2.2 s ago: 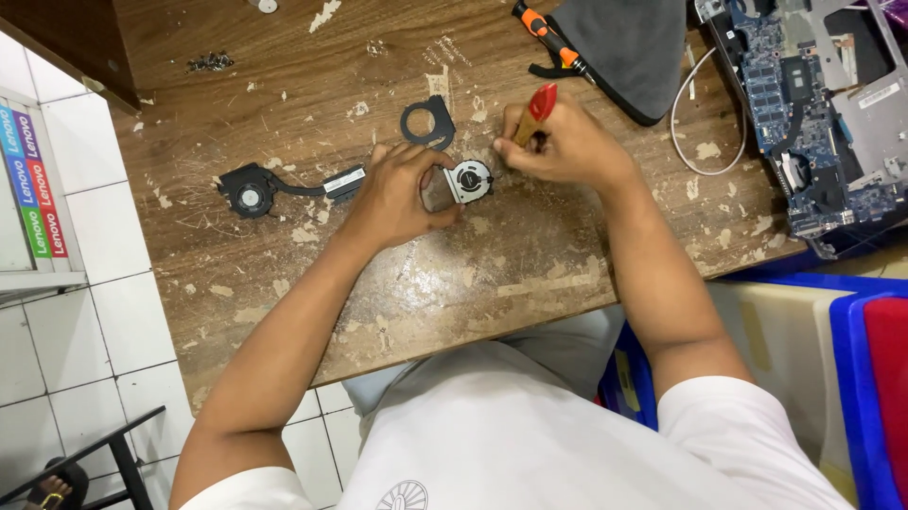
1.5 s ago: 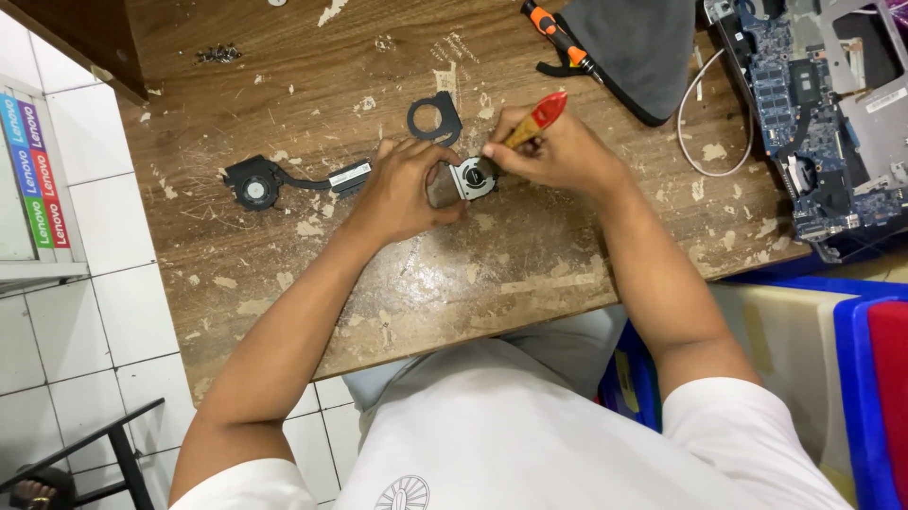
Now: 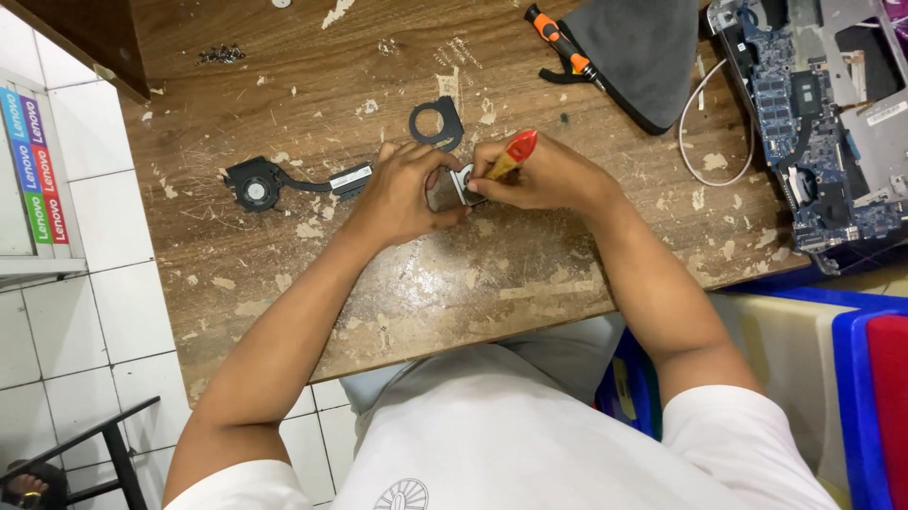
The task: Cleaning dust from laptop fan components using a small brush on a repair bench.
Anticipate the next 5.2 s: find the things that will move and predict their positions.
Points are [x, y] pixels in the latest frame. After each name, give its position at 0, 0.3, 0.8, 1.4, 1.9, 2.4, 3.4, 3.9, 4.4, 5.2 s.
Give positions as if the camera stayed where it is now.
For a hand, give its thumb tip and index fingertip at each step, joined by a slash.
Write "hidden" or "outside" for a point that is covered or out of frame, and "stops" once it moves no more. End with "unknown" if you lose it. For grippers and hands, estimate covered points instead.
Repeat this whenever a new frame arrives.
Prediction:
small brush with red-tipped wooden handle: [505, 164] [534, 135] [539, 124] [551, 102] [545, 97] [547, 110] [542, 139] [547, 135] [554, 128] [549, 127]
small silver laptop fan: [470, 184] [475, 181] [466, 199] [474, 185] [454, 183] [454, 188] stops
left hand: [458, 217]/[457, 174] [464, 218]/[455, 175] [472, 237]/[452, 182] [494, 187]/[493, 179] [479, 167]/[480, 158] [472, 170]/[475, 138] [471, 184]/[483, 130] [473, 180]/[479, 119] [472, 182]/[480, 122] [473, 179]/[484, 133]
right hand: [479, 192]/[479, 190] [515, 160]/[524, 154] [511, 137]/[519, 141] [509, 117]/[516, 121] [500, 108]/[512, 116] [502, 119]/[505, 120] [503, 150]/[513, 160] [503, 151]/[519, 156] [507, 143]/[525, 152] [503, 139]/[513, 145]

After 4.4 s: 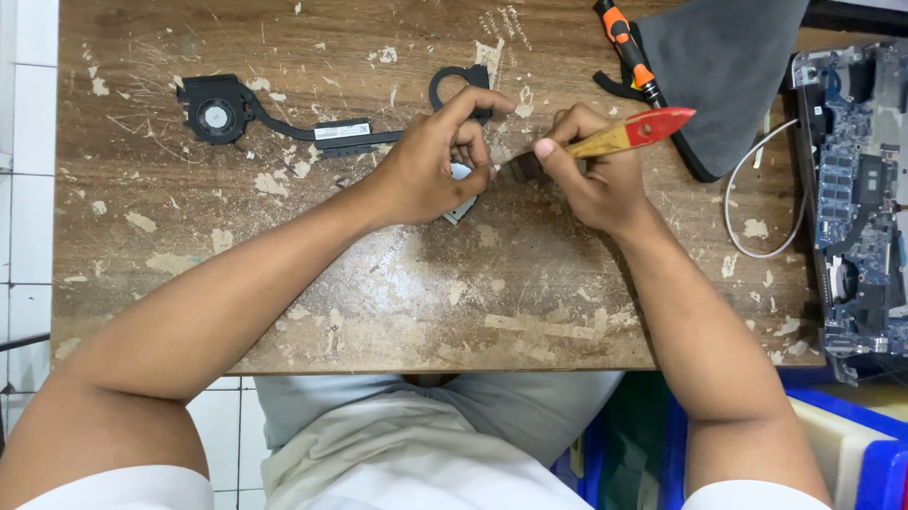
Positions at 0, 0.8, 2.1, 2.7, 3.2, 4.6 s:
small brush with red-tipped wooden handle: [600, 142] [593, 140] [596, 146] [609, 140] [613, 141] [586, 175]
left hand: [482, 181]/[513, 110] [485, 179]/[514, 124] [488, 181]/[517, 120] [488, 175]/[516, 121] [485, 172]/[515, 121] [475, 151]/[504, 114]
right hand: [538, 145]/[556, 162] [534, 140]/[544, 150] [535, 145]/[545, 159] [547, 133]/[560, 146] [553, 129]/[563, 141] [521, 165]/[530, 165]

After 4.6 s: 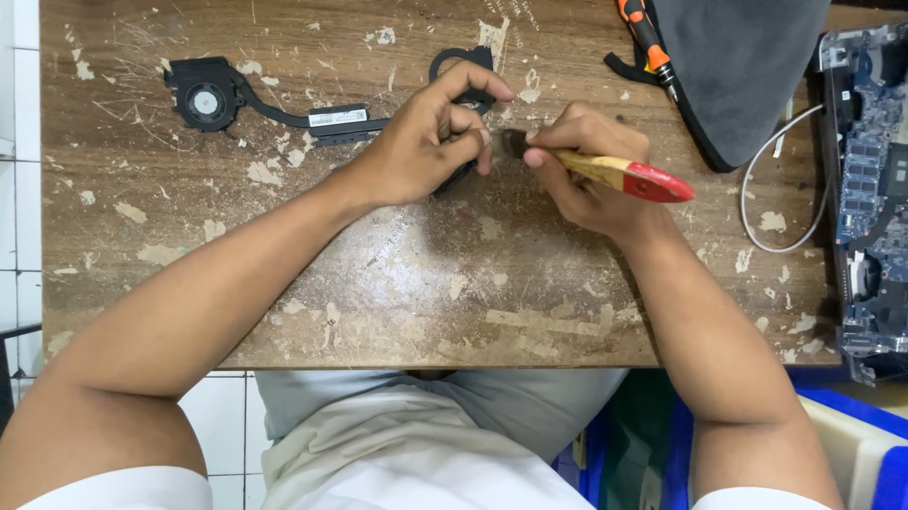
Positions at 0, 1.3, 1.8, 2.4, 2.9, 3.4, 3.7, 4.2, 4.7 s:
small brush with red-tipped wooden handle: [596, 166] [623, 163] [613, 158] [601, 159] [607, 109] [608, 92] [622, 107] [613, 100] [619, 93]
small silver laptop fan: [454, 171] [452, 175] [454, 179] [456, 179] [457, 177] [458, 180] [460, 181] [470, 206] [460, 206]
left hand: [478, 140]/[509, 100] [479, 141]/[507, 99] [485, 146]/[512, 102] [478, 153]/[514, 106] [479, 146]/[512, 103] [493, 161]/[511, 95] [491, 169]/[515, 94] [518, 199]/[519, 195] [471, 117]/[431, 43]
right hand: [527, 155]/[536, 154] [558, 150]/[559, 129] [545, 145]/[549, 137] [535, 146]/[544, 154] [542, 111]/[556, 135] [548, 101]/[560, 117] [561, 110]/[569, 117] [551, 94]/[563, 108] [563, 87]/[570, 95]

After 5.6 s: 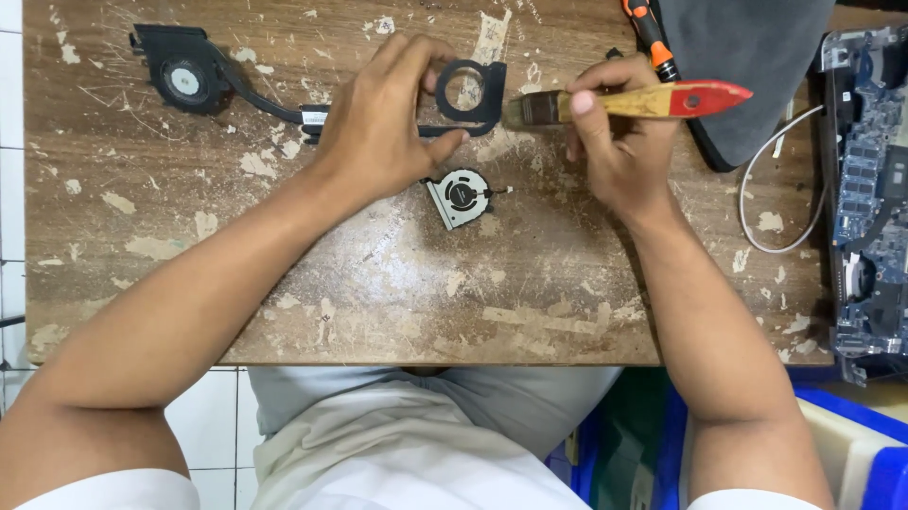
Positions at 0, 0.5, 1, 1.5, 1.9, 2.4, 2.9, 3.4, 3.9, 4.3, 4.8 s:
small brush with red-tipped wooden handle: [629, 103] [596, 131] [581, 123] [615, 105] [637, 96] [629, 109] [608, 108] [594, 122] [633, 89] [633, 89] [649, 82]
heat pipe assembly with attached fan: [331, 122] [347, 131] [362, 137] [362, 135] [363, 135] [355, 132] [352, 133] [350, 132] [346, 123] [349, 120] [359, 122]
left hand: [456, 138]/[447, 60] [470, 149]/[470, 70] [486, 177]/[496, 73] [488, 178]/[497, 57] [489, 179]/[502, 60] [484, 154]/[485, 55] [481, 149]/[481, 56] [478, 149]/[481, 57] [466, 123]/[484, 59] [471, 100]/[488, 71] [450, 116]/[477, 101]
right hand: [577, 96]/[580, 96] [539, 119]/[552, 121] [524, 114]/[546, 104] [552, 95]/[575, 90] [585, 69]/[593, 92] [573, 86]/[584, 99] [554, 87]/[564, 102] [541, 114]/[555, 126] [586, 66]/[592, 76] [589, 67]/[596, 74] [604, 62]/[604, 82]

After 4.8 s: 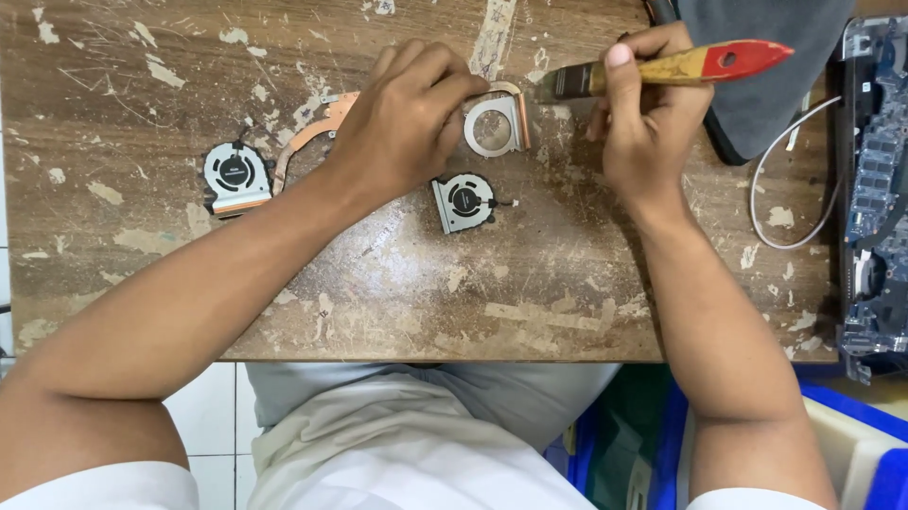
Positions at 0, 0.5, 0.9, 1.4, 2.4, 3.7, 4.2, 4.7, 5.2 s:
small brush with red-tipped wooden handle: [665, 69] [605, 103] [585, 104] [607, 96] [560, 124] [549, 127] [581, 33] [562, 65] [524, 83]
heat pipe assembly with attached fan: [359, 109] [357, 111] [355, 110] [356, 109] [355, 110] [357, 110] [359, 107] [364, 100] [365, 88]
left hand: [454, 104]/[483, 88] [473, 113]/[484, 95] [457, 112]/[484, 92] [449, 112]/[486, 90] [446, 102]/[485, 76] [449, 105]/[483, 88] [460, 98]/[481, 87] [466, 96]/[497, 84] [470, 102]/[485, 100]
right hand: [618, 47]/[617, 69] [547, 94]/[558, 94] [526, 112]/[534, 104] [551, 97]/[555, 102] [511, 135]/[515, 117] [504, 138]/[523, 106] [511, 41]/[523, 27] [516, 78]/[528, 53] [477, 90]/[496, 95]

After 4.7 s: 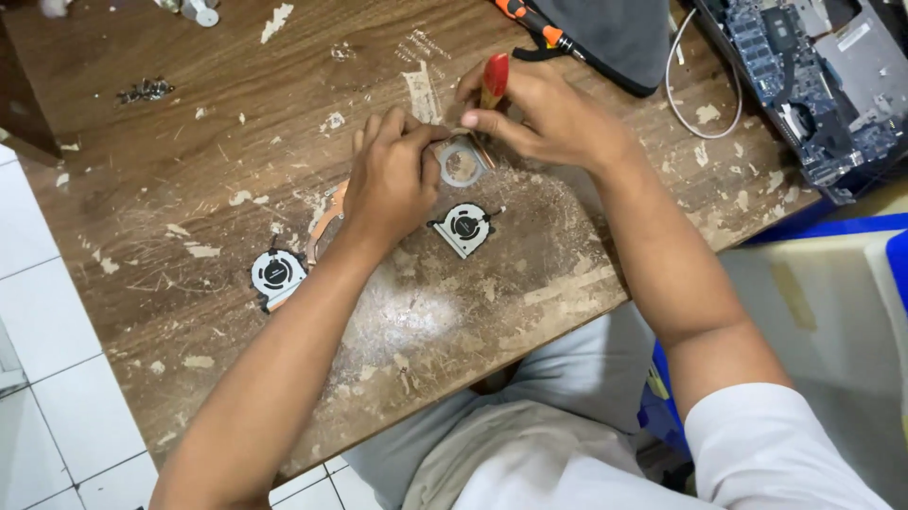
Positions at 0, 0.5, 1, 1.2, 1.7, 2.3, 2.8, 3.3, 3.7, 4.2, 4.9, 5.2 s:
small brush with red-tipped wooden handle: [490, 96] [470, 121] [463, 147] [463, 142] [470, 156] [471, 153] [486, 111] [468, 120] stops
left hand: [430, 150]/[447, 130] [433, 153]/[443, 145] [433, 154]/[445, 147] [431, 153]/[443, 147] [433, 153]/[446, 145] [435, 151]/[447, 146] [433, 146]/[443, 134] [435, 145]/[447, 137] [433, 143]/[439, 157] [431, 152]/[440, 149] [425, 147]/[434, 165] [412, 155]/[446, 140]
right hand: [463, 121]/[460, 100] [440, 143]/[454, 139] [456, 171]/[460, 171] [454, 162]/[454, 159] [461, 184]/[453, 179] [460, 185]/[456, 180] [456, 134]/[462, 127] [447, 138]/[455, 138] [440, 149]/[460, 141] [436, 150]/[453, 149] [437, 161]/[437, 161] [448, 146]/[457, 139]

